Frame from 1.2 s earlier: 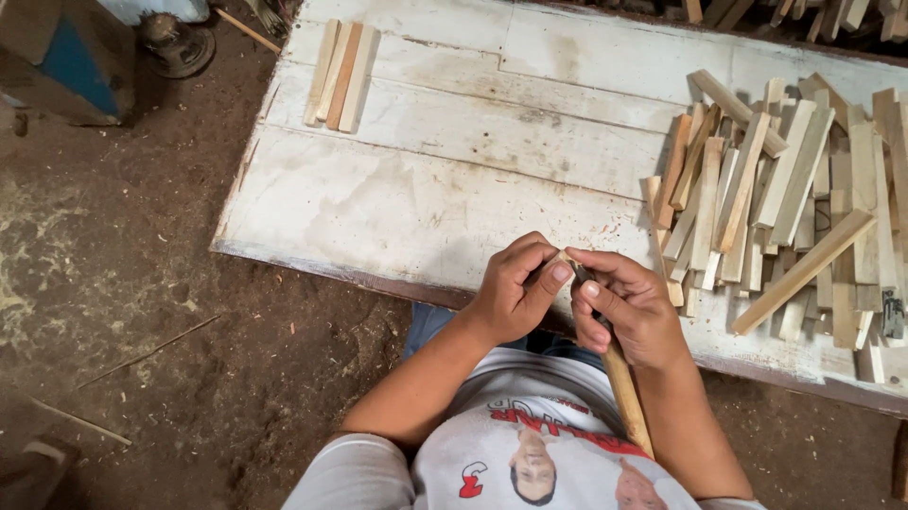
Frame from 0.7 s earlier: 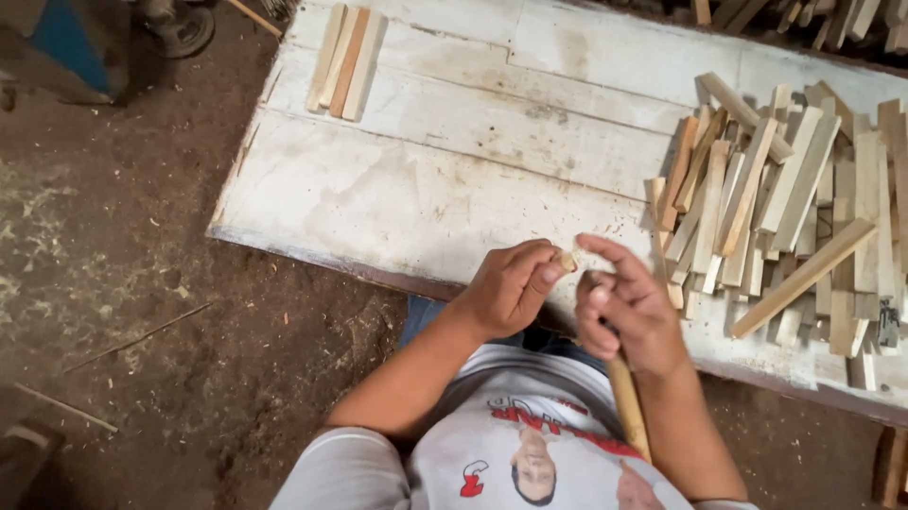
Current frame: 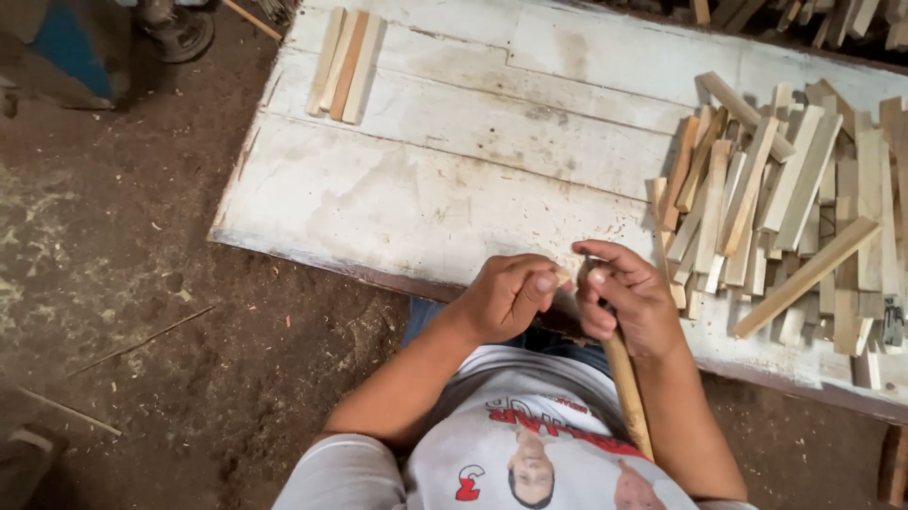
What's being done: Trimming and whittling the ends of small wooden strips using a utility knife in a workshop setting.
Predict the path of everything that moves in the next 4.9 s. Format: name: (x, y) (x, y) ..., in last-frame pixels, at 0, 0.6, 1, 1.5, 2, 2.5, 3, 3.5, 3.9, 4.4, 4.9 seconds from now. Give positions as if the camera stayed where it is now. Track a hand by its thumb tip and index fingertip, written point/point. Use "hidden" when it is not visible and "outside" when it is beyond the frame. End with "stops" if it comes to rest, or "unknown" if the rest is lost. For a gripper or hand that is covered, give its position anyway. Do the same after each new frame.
pale wooden strip: (559, 278) (515, 243) (568, 285) (575, 258) (579, 261) (578, 262) (562, 261) (565, 265) (568, 266) (573, 258) (566, 265)
knife with long wooden handle: (620, 366) (616, 367) (646, 357) (633, 369) (631, 368) (629, 366) (622, 373) stops
left hand: (545, 259)/(542, 302) (476, 204)/(477, 187) (549, 309)/(559, 293) (577, 272)/(587, 234) (574, 273)/(592, 234) (573, 270)/(590, 235) (572, 262)/(568, 265) (574, 267)/(564, 270) (576, 269)/(566, 271) (565, 252)/(572, 253) (570, 272)/(565, 261)
right hand: (593, 277)/(580, 246) (574, 291)/(564, 256) (614, 267)/(619, 224) (616, 290)/(616, 239) (610, 284)/(605, 245) (609, 280)/(605, 241) (599, 289)/(590, 242) (592, 294)/(583, 256) (598, 298)/(586, 252) (602, 287)/(593, 248) (588, 295)/(581, 255)

